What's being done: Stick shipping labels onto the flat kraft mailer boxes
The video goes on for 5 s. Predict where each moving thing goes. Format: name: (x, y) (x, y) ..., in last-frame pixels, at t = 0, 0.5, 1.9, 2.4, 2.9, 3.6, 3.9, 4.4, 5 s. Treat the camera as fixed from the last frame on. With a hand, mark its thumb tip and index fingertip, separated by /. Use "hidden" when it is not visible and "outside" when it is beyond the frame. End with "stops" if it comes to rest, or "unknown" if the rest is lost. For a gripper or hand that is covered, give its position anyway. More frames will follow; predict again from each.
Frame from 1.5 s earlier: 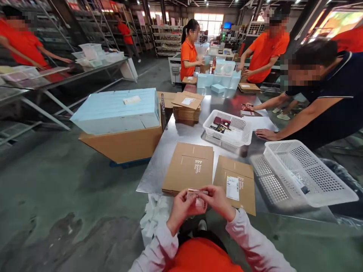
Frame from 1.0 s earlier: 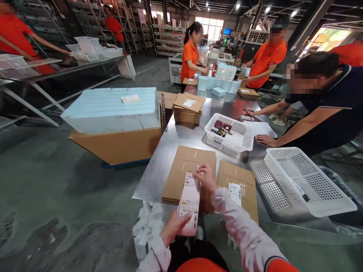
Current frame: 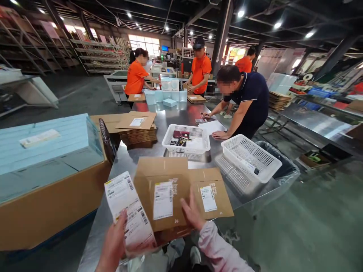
strip of shipping labels: (170, 241) (176, 237) (155, 251) outside (126, 221) (166, 240) (162, 245) outside (146, 221)
flat kraft mailer box: (163, 193) (208, 193) (208, 193) (208, 193) (208, 193) hidden hidden hidden hidden
flat kraft mailer box: hidden (153, 206) (153, 206) (153, 206) (154, 211) (203, 195) stops
white shipping label: (163, 199) (208, 197) (208, 197) (208, 197) (208, 197) hidden hidden hidden hidden
white shipping label: hidden hidden hidden (147, 217) (149, 222) (203, 200) stops
right hand: (183, 199)/(190, 187) (177, 231)/(177, 212) (153, 223)/(156, 223) (139, 229)/(142, 205) (176, 203)/(184, 191) (162, 241)/(162, 226) (160, 231)/(160, 234) (151, 210)/(150, 193) (186, 204)/(189, 194)

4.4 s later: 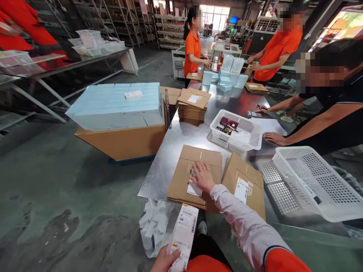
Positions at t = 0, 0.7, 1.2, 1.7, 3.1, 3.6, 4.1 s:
strip of shipping labels: (184, 236) (186, 182) (206, 179) (208, 205) hidden (207, 207) (200, 210)
flat kraft mailer box: (196, 175) (200, 175) (237, 176) (250, 188) (250, 188) hidden hidden
flat kraft mailer box: hidden hidden hidden (202, 176) (204, 179) (250, 183) (250, 183)
white shipping label: (196, 182) (197, 180) (239, 182) (247, 190) (247, 190) hidden hidden
white shipping label: hidden hidden hidden hidden (200, 185) (248, 187) (248, 187)
left hand: (181, 247)/(184, 244) (182, 172)/(183, 172) (206, 177)/(205, 176) (208, 203)/(205, 200) unknown
right hand: (192, 176)/(193, 163) (221, 187)/(224, 180) (259, 191)/(262, 185) (210, 198)/(208, 193) (223, 191)/(228, 185) (217, 204)/(217, 191) (197, 210)/(196, 202)

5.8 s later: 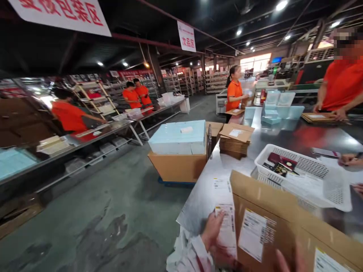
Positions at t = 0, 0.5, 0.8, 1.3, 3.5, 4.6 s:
strip of shipping labels: (225, 219) (258, 269) (246, 268) (239, 261) (199, 235) (206, 243)
flat kraft mailer box: (264, 225) outside stops
white shipping label: (252, 235) outside stops
left hand: (228, 211)/(231, 212) (254, 267)/(253, 249) (246, 258)/(245, 259) outside (197, 231)/(199, 227) (206, 235)/(207, 235)

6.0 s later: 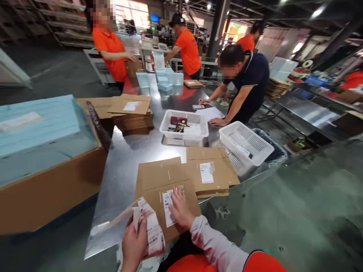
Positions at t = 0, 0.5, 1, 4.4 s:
strip of shipping labels: (149, 227) (166, 221) (187, 215) (165, 220)
flat kraft mailer box: (169, 195) (191, 182) (218, 170) hidden
white shipping label: (171, 206) (194, 192) (217, 172) hidden
right hand: (171, 206)/(173, 190) (207, 180)/(205, 177) (191, 201)/(179, 200) unknown

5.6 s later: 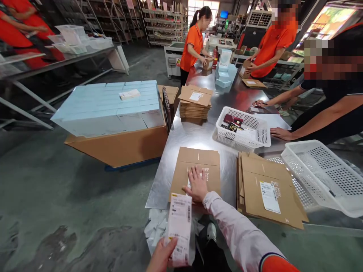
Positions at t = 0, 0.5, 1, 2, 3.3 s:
strip of shipping labels: (180, 230) (195, 215) (211, 199) (190, 234) (210, 195)
flat kraft mailer box: (196, 175) (198, 178) (265, 190) (265, 190) hidden
white shipping label: (193, 181) (194, 189) (258, 196) (258, 196) hidden
white shipping label: hidden hidden hidden (195, 183) (271, 192)
right hand: (183, 189)/(187, 173) (212, 190)/(214, 182) (239, 198)/(243, 185) (196, 168)/(200, 160) (236, 212)/(237, 188)

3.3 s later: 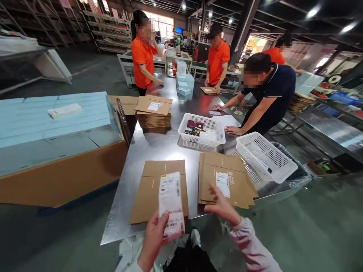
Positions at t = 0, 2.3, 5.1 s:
strip of shipping labels: (171, 206) (157, 212) (163, 223)
left hand: (170, 212)/(170, 209) (160, 210)/(159, 204) (152, 242)/(155, 225)

